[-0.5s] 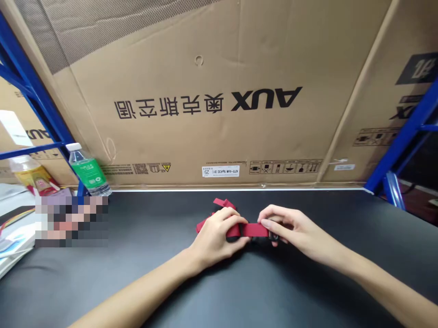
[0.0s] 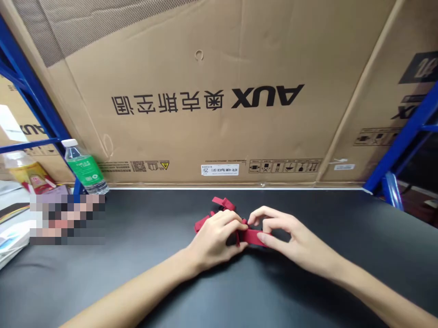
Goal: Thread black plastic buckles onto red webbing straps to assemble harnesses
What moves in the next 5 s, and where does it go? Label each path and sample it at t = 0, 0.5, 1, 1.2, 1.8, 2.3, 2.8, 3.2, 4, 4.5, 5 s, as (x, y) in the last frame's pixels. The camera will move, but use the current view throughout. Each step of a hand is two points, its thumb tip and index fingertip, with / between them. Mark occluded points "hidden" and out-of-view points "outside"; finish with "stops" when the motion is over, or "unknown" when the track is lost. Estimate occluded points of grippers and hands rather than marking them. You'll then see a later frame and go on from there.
long red webbing strap: (249, 236) (250, 240) (248, 237) (249, 237) (241, 224) (236, 220) (240, 221) (242, 255) (251, 280) stops
red webbing strap with buckles: (201, 224) (201, 224) (201, 224) (201, 224) (201, 224) (201, 224) (201, 224) (201, 224) (239, 236) (247, 251) (243, 258)
black plastic slider buckle: hidden (257, 232) (251, 231) (258, 233) (260, 235) (262, 236) (272, 230) (281, 229) (300, 227) stops
left hand: (251, 241)/(248, 233) (252, 244)/(248, 238) (246, 235)/(248, 228) (240, 227)/(248, 224) (231, 214)/(232, 215) (211, 200)/(209, 200) (206, 197)/(207, 195) (214, 224)/(216, 235) (239, 241)/(245, 226) (252, 257)/(250, 241) (245, 266)/(241, 258)
right hand: (253, 233)/(273, 250) (252, 238)/(269, 261) (248, 234)/(275, 253) (248, 240)/(248, 233) (244, 231)/(245, 229) (258, 237)/(264, 243) (263, 231)/(265, 230) (255, 229)/(252, 228) (250, 229)/(233, 230) (249, 232)/(239, 230) (247, 256)/(252, 241)

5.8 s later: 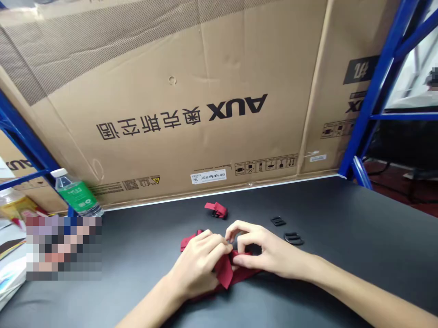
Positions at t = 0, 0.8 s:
red webbing strap with buckles: (226, 264) (231, 242)
left hand: (227, 255)/(233, 256) (222, 247)/(216, 243)
right hand: (232, 261)/(248, 266) (244, 239)/(265, 255)

